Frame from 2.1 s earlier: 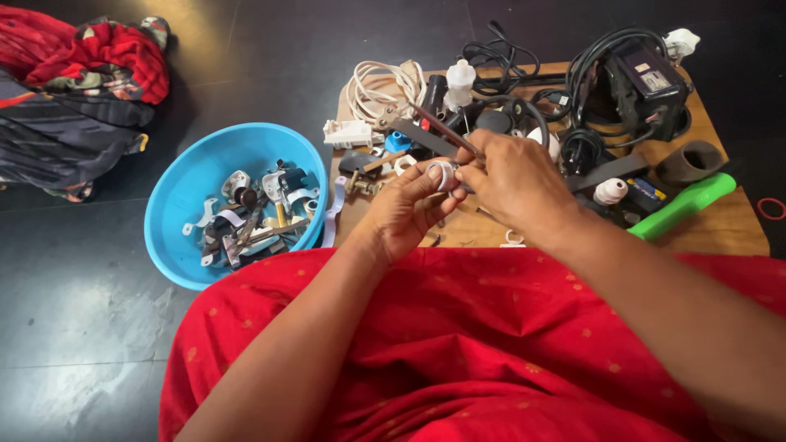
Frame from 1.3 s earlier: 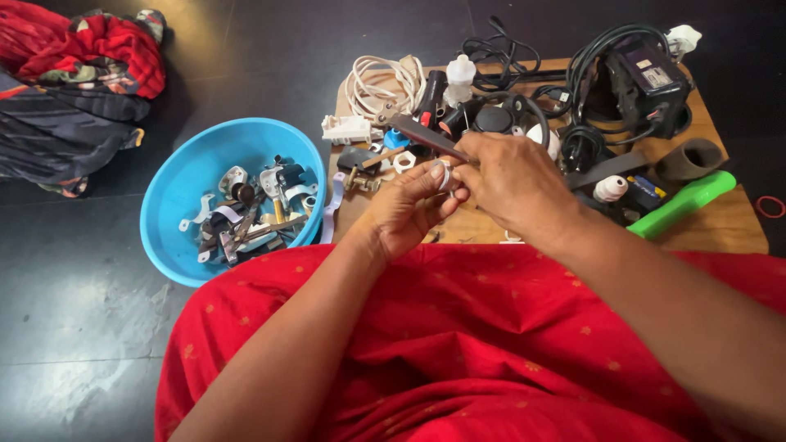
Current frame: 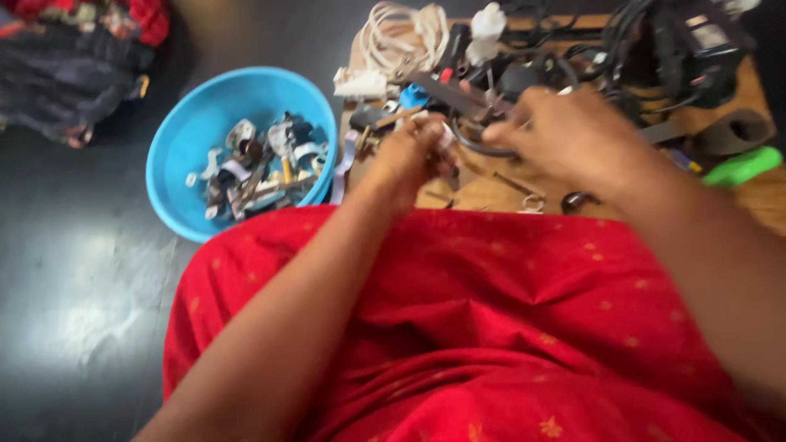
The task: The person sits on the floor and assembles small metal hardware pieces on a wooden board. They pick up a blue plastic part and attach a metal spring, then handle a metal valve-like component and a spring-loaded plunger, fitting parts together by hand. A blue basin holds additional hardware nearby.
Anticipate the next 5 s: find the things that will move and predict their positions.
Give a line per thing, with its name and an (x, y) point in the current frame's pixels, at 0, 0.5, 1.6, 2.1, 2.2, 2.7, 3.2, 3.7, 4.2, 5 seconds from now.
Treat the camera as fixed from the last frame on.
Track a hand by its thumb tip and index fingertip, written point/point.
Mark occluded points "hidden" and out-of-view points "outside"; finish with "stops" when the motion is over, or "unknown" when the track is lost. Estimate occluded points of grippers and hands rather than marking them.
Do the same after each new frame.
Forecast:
silver threaded ring: (435, 133) (277, 124) stops
long thin metal rod: hidden hidden (466, 175) (608, 160) stops
blue plastic fitting: (414, 96) (414, 96) (380, 74) (410, 105) (439, 106) (445, 124) (449, 139) (455, 134) (449, 146) (443, 153)
chrome collar nut: hidden hidden hidden (418, 87) (454, 99) (455, 120) (456, 139) hidden hidden hidden
left hand: (438, 122)/(443, 130) (364, 101)/(344, 91) (369, 48)/(381, 65) (398, 93)/(421, 106) (422, 100)/(433, 106) (452, 104)/(462, 117) (430, 107)/(449, 147) (437, 112)/(456, 142) (435, 114)/(455, 140) (436, 117)/(450, 143)
right hand: (491, 136)/(527, 125) (560, 70)/(574, 79) (499, 181)/(479, 178) (454, 132)/(463, 92) (435, 114)/(454, 69) (463, 116)/(455, 143) (451, 150)/(451, 125) (451, 147)/(458, 134) (447, 137)/(453, 128) (452, 165)/(441, 134)

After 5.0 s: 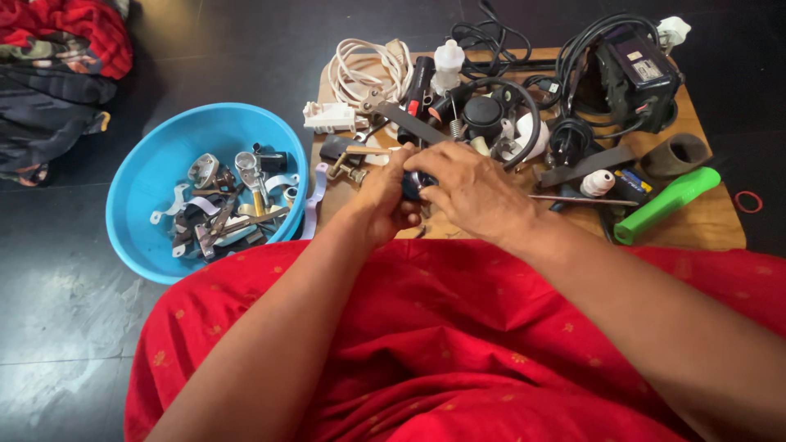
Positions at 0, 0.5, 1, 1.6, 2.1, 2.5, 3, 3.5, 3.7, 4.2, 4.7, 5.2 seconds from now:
blue plastic fitting: (414, 184) (427, 183) (426, 185) (424, 184) (427, 185) (434, 171) (431, 155) (458, 150) (458, 159) (442, 163) (434, 154) (440, 148)
chrome collar nut: hidden hidden hidden hidden hidden (443, 163) (445, 152) (471, 149) (473, 146) (479, 135) (485, 124) (475, 132)
left hand: (408, 145)/(422, 169) (420, 147)/(443, 176) (415, 150)/(436, 187) (414, 152)/(431, 181) (423, 151)/(434, 163) (423, 153)/(436, 156) (430, 169)/(429, 142) (453, 161)/(459, 141) (450, 151)/(456, 148) (439, 137)/(453, 144) (421, 134)/(438, 138) (430, 137)/(439, 126)
right hand: (425, 192)/(413, 163) (426, 177)/(439, 173) (427, 183)/(442, 182) (427, 186)/(437, 187) (429, 169)/(437, 175) (439, 184)/(444, 152) (445, 179)/(459, 159) (466, 169)/(465, 150) (470, 152)/(465, 154) (455, 152)/(455, 159) (486, 127)/(484, 112) (472, 149)/(470, 121)

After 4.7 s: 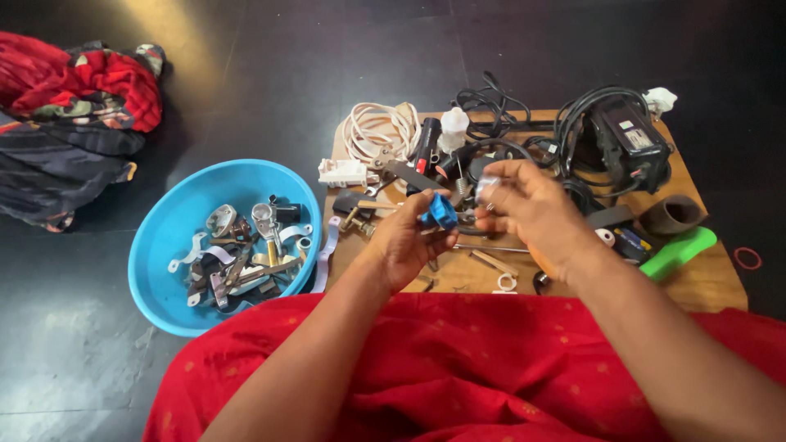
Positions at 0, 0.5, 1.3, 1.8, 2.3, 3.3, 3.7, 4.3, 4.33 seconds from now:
blue plastic fitting: (440, 212) (446, 209) (450, 220) (452, 225) (450, 225) (438, 215) (442, 212) (445, 221) (445, 222)
chrome collar nut: (488, 189) (479, 196) (462, 213) (464, 212) (461, 211) stops
left hand: (427, 194)/(444, 198) (437, 200)/(444, 188) (443, 207)/(460, 199) (447, 214)/(464, 207) (448, 215)/(462, 209) (437, 207)/(451, 197) (446, 214)/(454, 203) (439, 205)/(453, 208) (440, 205)/(454, 208)
right hand: (489, 192)/(487, 178) (477, 212)/(474, 185) (469, 228)/(457, 199) (466, 223)/(477, 218) (458, 218)/(469, 219) (466, 224)/(451, 194) (461, 227)/(460, 202) (464, 225)/(450, 200) (464, 226)/(453, 200)

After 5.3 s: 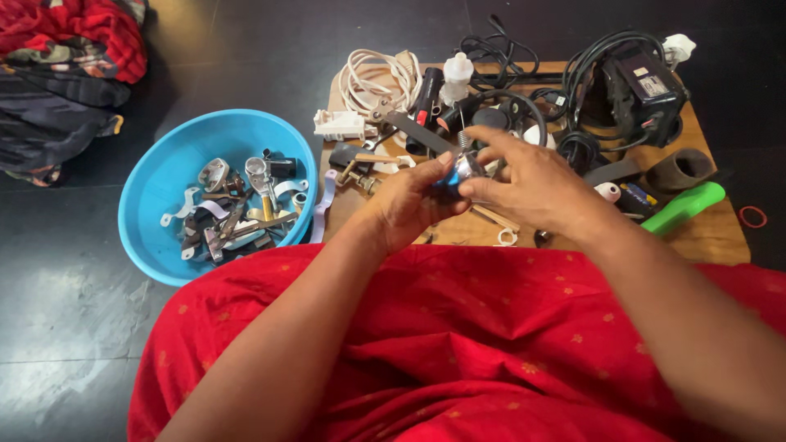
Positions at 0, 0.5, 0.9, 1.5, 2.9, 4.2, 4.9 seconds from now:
left hand: (446, 152)/(469, 166) (448, 153)/(470, 158) (447, 154)/(469, 170) (445, 157)/(469, 173) (437, 150)/(462, 178) (432, 147)/(454, 186) (443, 160)/(455, 181)
right hand: (466, 192)/(472, 137) (470, 182)/(473, 160) (466, 174)/(476, 152) (477, 171)/(497, 189) (460, 188)/(457, 163) (453, 186)/(467, 147) (453, 187)/(463, 177)

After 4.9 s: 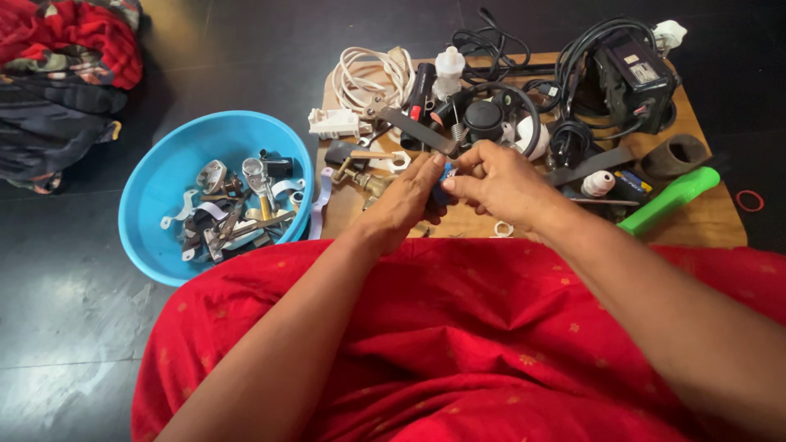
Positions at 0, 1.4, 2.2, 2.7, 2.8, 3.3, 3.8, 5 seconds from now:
long thin metal rod: (587, 200) (587, 200) (523, 205) (562, 200) (561, 199) (543, 208) (549, 210) (562, 206)
blue plastic fitting: (445, 179) (415, 170) (242, 186) stops
left hand: (438, 157)/(450, 178) (414, 149)/(405, 139) (403, 158)/(409, 152) (434, 170)/(437, 149) (430, 170)/(436, 151) (370, 137)/(378, 140) (414, 157)/(415, 144) (267, 162)/(247, 146)
right hand: (448, 184)/(458, 174) (453, 163)/(464, 140) (495, 190)/(497, 184) (491, 212)/(494, 199) (489, 212)/(491, 197) (506, 210)/(498, 205) (513, 216)/(502, 207) (520, 206)/(519, 195)

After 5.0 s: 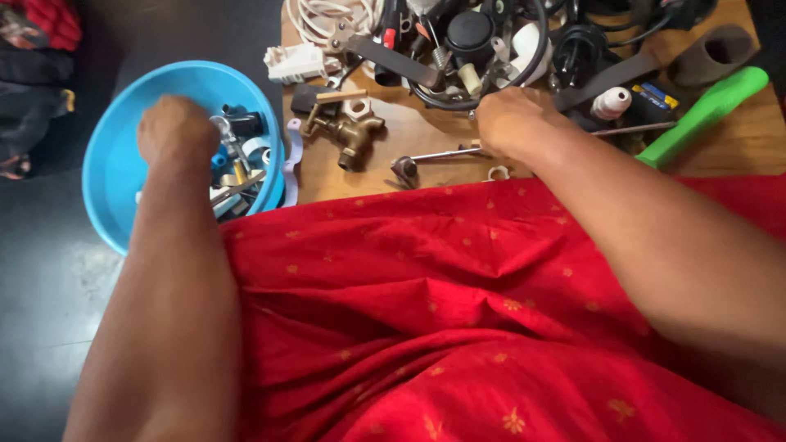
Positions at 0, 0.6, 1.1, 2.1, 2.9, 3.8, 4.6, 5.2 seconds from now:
long thin metal rod: (534, 141) (559, 134) (554, 131) (466, 157) stops
metal coil spring: (441, 58) (441, 58) (442, 41) (329, 47) (393, 47) (406, 79) (459, 96) (426, 71)
silver valve-like metal fitting: hidden (462, 91) (454, 76) (276, 50) (353, 59) (372, 86) (378, 139) (388, 136)
left hand: (225, 127)/(201, 113) (454, 92)/(458, 82) (462, 73)/(454, 71) (247, 14)/(281, 18) (328, 43)/(343, 37) (361, 81)/(370, 61) (387, 102)/(395, 115) (412, 124)/(415, 126)
right hand: (499, 145)/(500, 133) (485, 140)/(482, 137) (470, 137)/(480, 128) (387, 80)/(390, 91) (416, 48)/(400, 35) (412, 82)/(412, 75) (443, 109)/(463, 110) (400, 87)/(409, 78)

